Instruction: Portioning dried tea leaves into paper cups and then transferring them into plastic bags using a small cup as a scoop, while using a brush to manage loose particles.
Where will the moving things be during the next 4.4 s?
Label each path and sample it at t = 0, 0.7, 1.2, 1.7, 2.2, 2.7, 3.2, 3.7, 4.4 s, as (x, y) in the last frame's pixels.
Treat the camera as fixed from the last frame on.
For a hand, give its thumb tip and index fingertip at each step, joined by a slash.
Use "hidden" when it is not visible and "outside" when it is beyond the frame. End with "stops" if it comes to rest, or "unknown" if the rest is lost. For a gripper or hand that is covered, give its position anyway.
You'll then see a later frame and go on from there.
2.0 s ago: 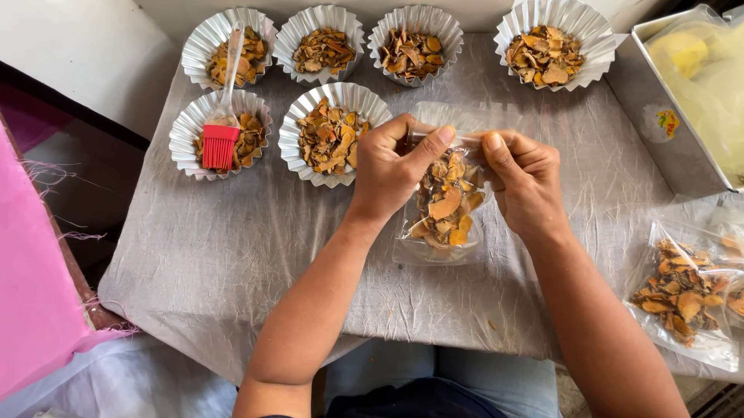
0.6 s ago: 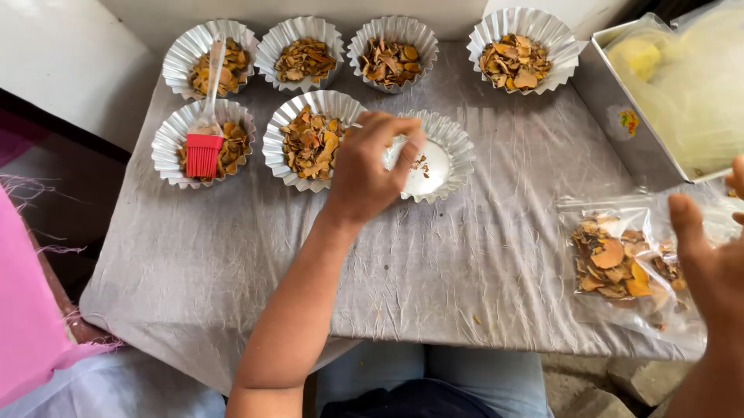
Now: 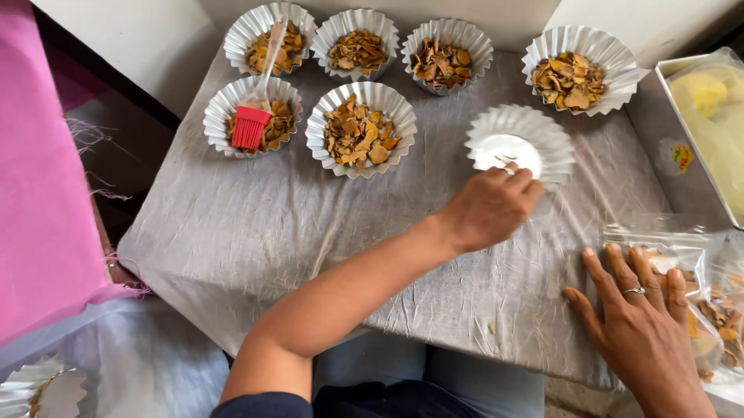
fluted foil cup: (520, 149) (563, 147) stops
fluted foil cup of dried slices: (360, 129) (357, 127) (450, 148) stops
red silicone brush with clear handle: (259, 89) (259, 89) (259, 89) (263, 81) (213, 56) (368, 68) (398, 135) (397, 109) (389, 102)
left hand: (523, 185)/(532, 189) (364, 177)/(374, 163) (430, 177)/(433, 166) (269, 92)/(249, 95) (220, 52)/(222, 55) (436, 100)/(411, 78) (460, 134)/(452, 122) (434, 121)/(427, 110) (431, 118)/(418, 103)
right hand: (570, 304)/(589, 252) (533, 285)/(545, 245) (529, 290)/(537, 251) (508, 248)/(511, 211) (436, 144)/(452, 139) (471, 132)/(467, 124) (476, 141)/(473, 135) (522, 143)/(542, 130) (465, 158)/(467, 152)

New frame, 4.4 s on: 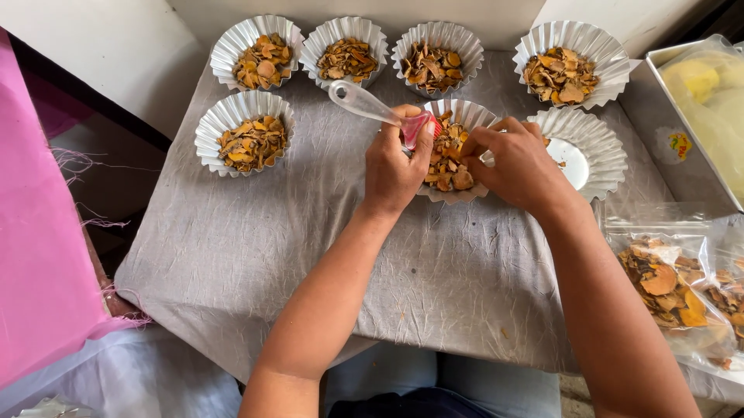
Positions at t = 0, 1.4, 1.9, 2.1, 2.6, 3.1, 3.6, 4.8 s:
red silicone brush with clear handle: (387, 113) (390, 115) (395, 120) (395, 116) (371, 140) (405, 129) (394, 115) (395, 128)
left hand: (430, 125)/(417, 111) (438, 132)/(429, 119) (441, 132)/(428, 117) (441, 131)/(429, 117) (441, 136)/(424, 121) (454, 138)/(442, 125) (438, 131)/(429, 118) (443, 131)/(433, 121)
right hand: (466, 162)/(468, 157) (529, 190)/(538, 193) (458, 191)/(469, 184) (459, 180)/(468, 176) (461, 165)/(465, 151) (476, 155)/(478, 142) (496, 146)/(504, 133) (499, 138)/(497, 121)

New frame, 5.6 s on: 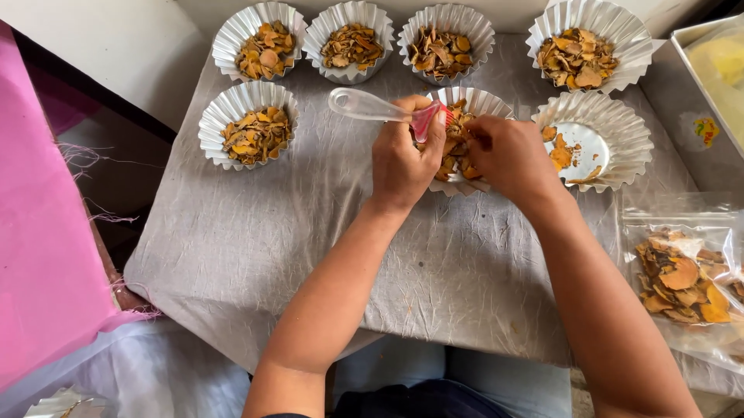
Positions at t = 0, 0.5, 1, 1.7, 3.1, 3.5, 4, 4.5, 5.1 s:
red silicone brush with clear handle: (393, 111) (398, 114) (379, 116) (382, 110) (360, 113) (357, 114) (378, 136) (381, 117) (358, 115)
left hand: (444, 116)/(432, 105) (451, 123)/(434, 112) (440, 120)/(428, 111) (441, 116)/(423, 104) (421, 108)/(401, 97) (422, 108)/(400, 97) (444, 123)/(426, 108) (439, 118)/(424, 104) (424, 109)/(404, 98)
right hand: (468, 145)/(466, 132) (475, 136)/(474, 120) (537, 124)/(532, 109) (474, 162)/(476, 163) (451, 144)/(445, 131) (455, 130)/(451, 123) (481, 116)/(477, 111) (563, 124)/(569, 108) (447, 153)/(449, 146)

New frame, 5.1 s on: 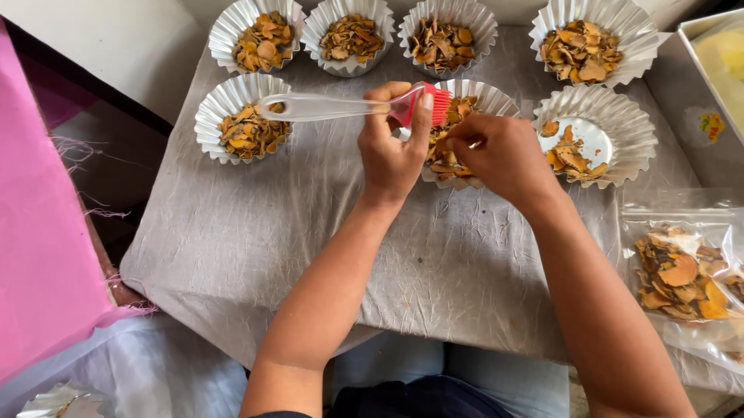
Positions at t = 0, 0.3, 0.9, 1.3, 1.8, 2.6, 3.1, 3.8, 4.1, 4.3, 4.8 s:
red silicone brush with clear handle: (358, 107) (386, 103) (369, 97) (370, 98) (373, 98) (378, 108) (374, 106) (398, 110) (392, 109) (379, 105) (393, 109)
left hand: (427, 101)/(406, 89) (444, 111)/(427, 100) (431, 104)/(413, 92) (430, 103)/(410, 91) (434, 104)/(414, 92) (439, 110)/(424, 98) (438, 108)/(418, 96) (458, 117)/(444, 107) (450, 114)/(436, 103) (440, 110)/(421, 96) (454, 117)/(437, 104)
right hand: (449, 146)/(451, 139) (477, 125)/(478, 117) (501, 129)/(501, 116) (464, 153)/(466, 147) (469, 153)/(468, 147) (542, 132)/(551, 125) (475, 160)/(475, 159) (505, 134)/(507, 88) (554, 122)/(567, 114) (477, 159)/(480, 146) (476, 134)/(484, 116)

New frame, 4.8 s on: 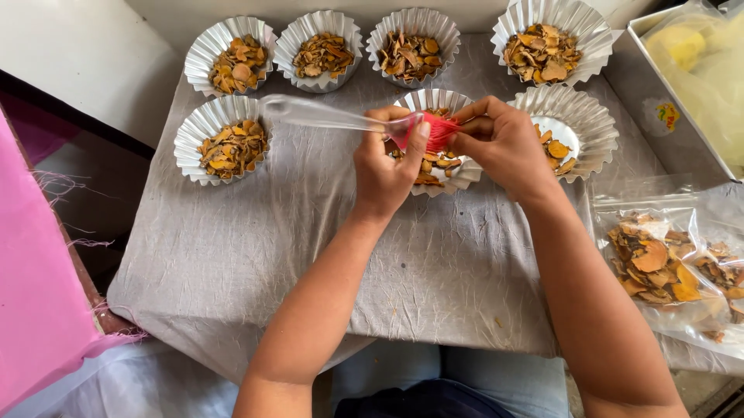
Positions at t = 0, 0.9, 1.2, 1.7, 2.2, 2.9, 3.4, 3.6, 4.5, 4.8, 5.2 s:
red silicone brush with clear handle: (363, 122) (343, 119) (368, 130) (347, 121) (344, 126) (342, 115) (342, 123) (370, 124) (348, 125) (343, 116) (339, 116)
left hand: (422, 125)/(405, 114) (400, 114)/(380, 104) (420, 126)/(403, 113) (406, 117)/(387, 106) (412, 120)/(391, 109) (400, 114)/(380, 104) (408, 119)/(387, 108) (423, 121)/(406, 111) (411, 118)/(391, 107) (400, 115)/(383, 105) (396, 111)/(376, 102)
right hand: (445, 140)/(452, 121) (438, 156)/(438, 153) (464, 132)/(461, 124) (460, 135)/(464, 125) (435, 137)/(434, 129) (478, 118)/(477, 113) (442, 130)/(442, 123) (443, 129)/(442, 117) (436, 133)/(440, 133) (531, 139)/(539, 136) (441, 126)/(436, 112)

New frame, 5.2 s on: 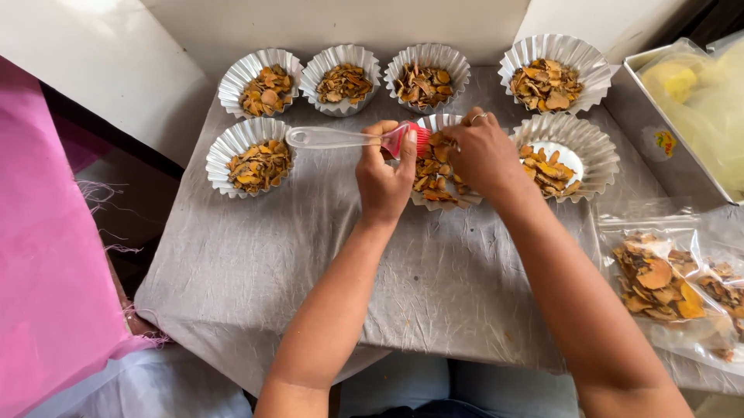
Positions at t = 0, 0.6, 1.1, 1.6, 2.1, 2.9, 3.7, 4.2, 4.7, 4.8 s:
red silicone brush with clear handle: (360, 139) (380, 145) (370, 143) (368, 146) (371, 141) (361, 144) stops
left hand: (412, 136)/(395, 128) (424, 141)/(411, 131) (420, 140)/(405, 130) (423, 143)/(406, 132) (420, 143)/(409, 132) (416, 139)/(399, 129) stops
right hand: (452, 150)/(448, 137) (474, 145)/(481, 140) (448, 176)/(447, 165) (445, 162)/(445, 156) (553, 159)/(547, 158) (443, 171)/(441, 160) (482, 170)/(486, 148) (448, 172)/(444, 160) (484, 152)/(483, 135) (523, 151)/(520, 135)

